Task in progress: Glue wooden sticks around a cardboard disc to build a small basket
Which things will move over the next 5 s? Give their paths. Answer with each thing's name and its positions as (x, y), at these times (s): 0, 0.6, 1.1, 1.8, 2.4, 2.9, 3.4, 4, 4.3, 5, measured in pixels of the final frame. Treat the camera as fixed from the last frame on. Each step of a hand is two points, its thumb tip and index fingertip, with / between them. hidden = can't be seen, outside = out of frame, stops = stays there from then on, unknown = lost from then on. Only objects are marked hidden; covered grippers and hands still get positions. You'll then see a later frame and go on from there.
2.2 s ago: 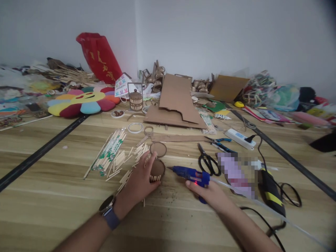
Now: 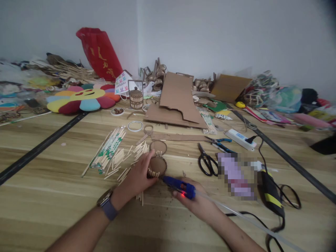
blue hot glue gun: hidden (181, 187) (181, 187) (190, 163) (186, 164) stops

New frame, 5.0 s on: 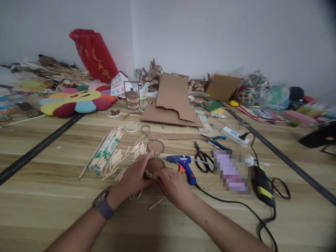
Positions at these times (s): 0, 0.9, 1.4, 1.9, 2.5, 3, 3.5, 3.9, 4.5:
blue hot glue gun: (184, 162) (184, 162) (184, 162) (184, 162) (184, 162) (192, 151) (187, 172) (182, 180) (180, 182)
left hand: (155, 179)/(153, 151) (154, 180)/(154, 152) (154, 181)/(154, 152) (155, 187)/(155, 153) (155, 180)/(152, 150) stops
right hand: (158, 177)/(154, 178) (157, 175)/(157, 178) (158, 174)/(158, 178) (158, 174)/(158, 178) (182, 169)/(188, 171) (191, 164)/(193, 160) (181, 180)/(178, 177) (175, 186)/(173, 181) (174, 187)/(174, 187)

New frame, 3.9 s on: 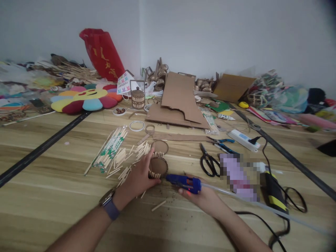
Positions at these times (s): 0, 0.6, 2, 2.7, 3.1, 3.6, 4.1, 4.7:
blue hot glue gun: (186, 183) (184, 185) (183, 186) (193, 165) (191, 158) stops
right hand: (179, 189)/(177, 183) (178, 190)/(177, 190) (176, 190)/(178, 190) (188, 168)/(187, 171) (193, 169)/(193, 162) (156, 219)/(156, 220) (156, 218)/(160, 219) (163, 208)/(163, 212)

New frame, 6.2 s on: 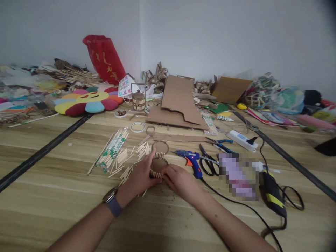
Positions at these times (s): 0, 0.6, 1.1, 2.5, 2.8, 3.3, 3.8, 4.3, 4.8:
blue hot glue gun: (192, 158) (192, 158) (191, 157) (186, 175) (187, 177) (185, 181) stops
right hand: (164, 175)/(163, 177) (163, 176)/(162, 176) (191, 164)/(196, 169) (180, 183)/(176, 179) (181, 184)/(177, 180) (180, 186)/(179, 186) stops

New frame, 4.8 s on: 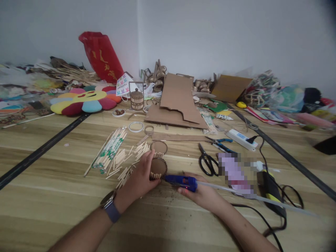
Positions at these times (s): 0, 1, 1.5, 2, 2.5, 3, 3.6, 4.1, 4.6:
blue hot glue gun: (183, 182) (183, 183) (191, 158) (188, 158) stops
short wooden stick: hidden hidden hidden hidden hidden hidden hidden (165, 186) (166, 178)
right hand: (177, 189)/(176, 184) (177, 188)/(176, 183) (191, 163)/(189, 163) (181, 178)/(175, 178) (139, 209)/(141, 207) (143, 209)/(145, 205) (141, 203)/(144, 196) (167, 193)/(164, 194) (169, 182)/(166, 180)

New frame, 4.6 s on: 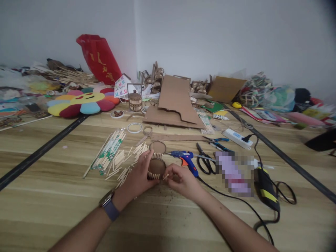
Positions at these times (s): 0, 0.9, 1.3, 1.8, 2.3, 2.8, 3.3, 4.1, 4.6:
blue hot glue gun: (186, 157) (186, 157) (186, 157) (186, 157) (186, 157) (186, 157) (186, 158) (195, 145) (190, 168)
right hand: (169, 181)/(165, 179) (166, 180)/(163, 180) (166, 180)/(162, 180) (164, 179)/(161, 180) (164, 178)/(160, 178) (165, 176)/(162, 172) (187, 163)/(191, 167) (197, 157)/(199, 150) (185, 175)/(187, 178)

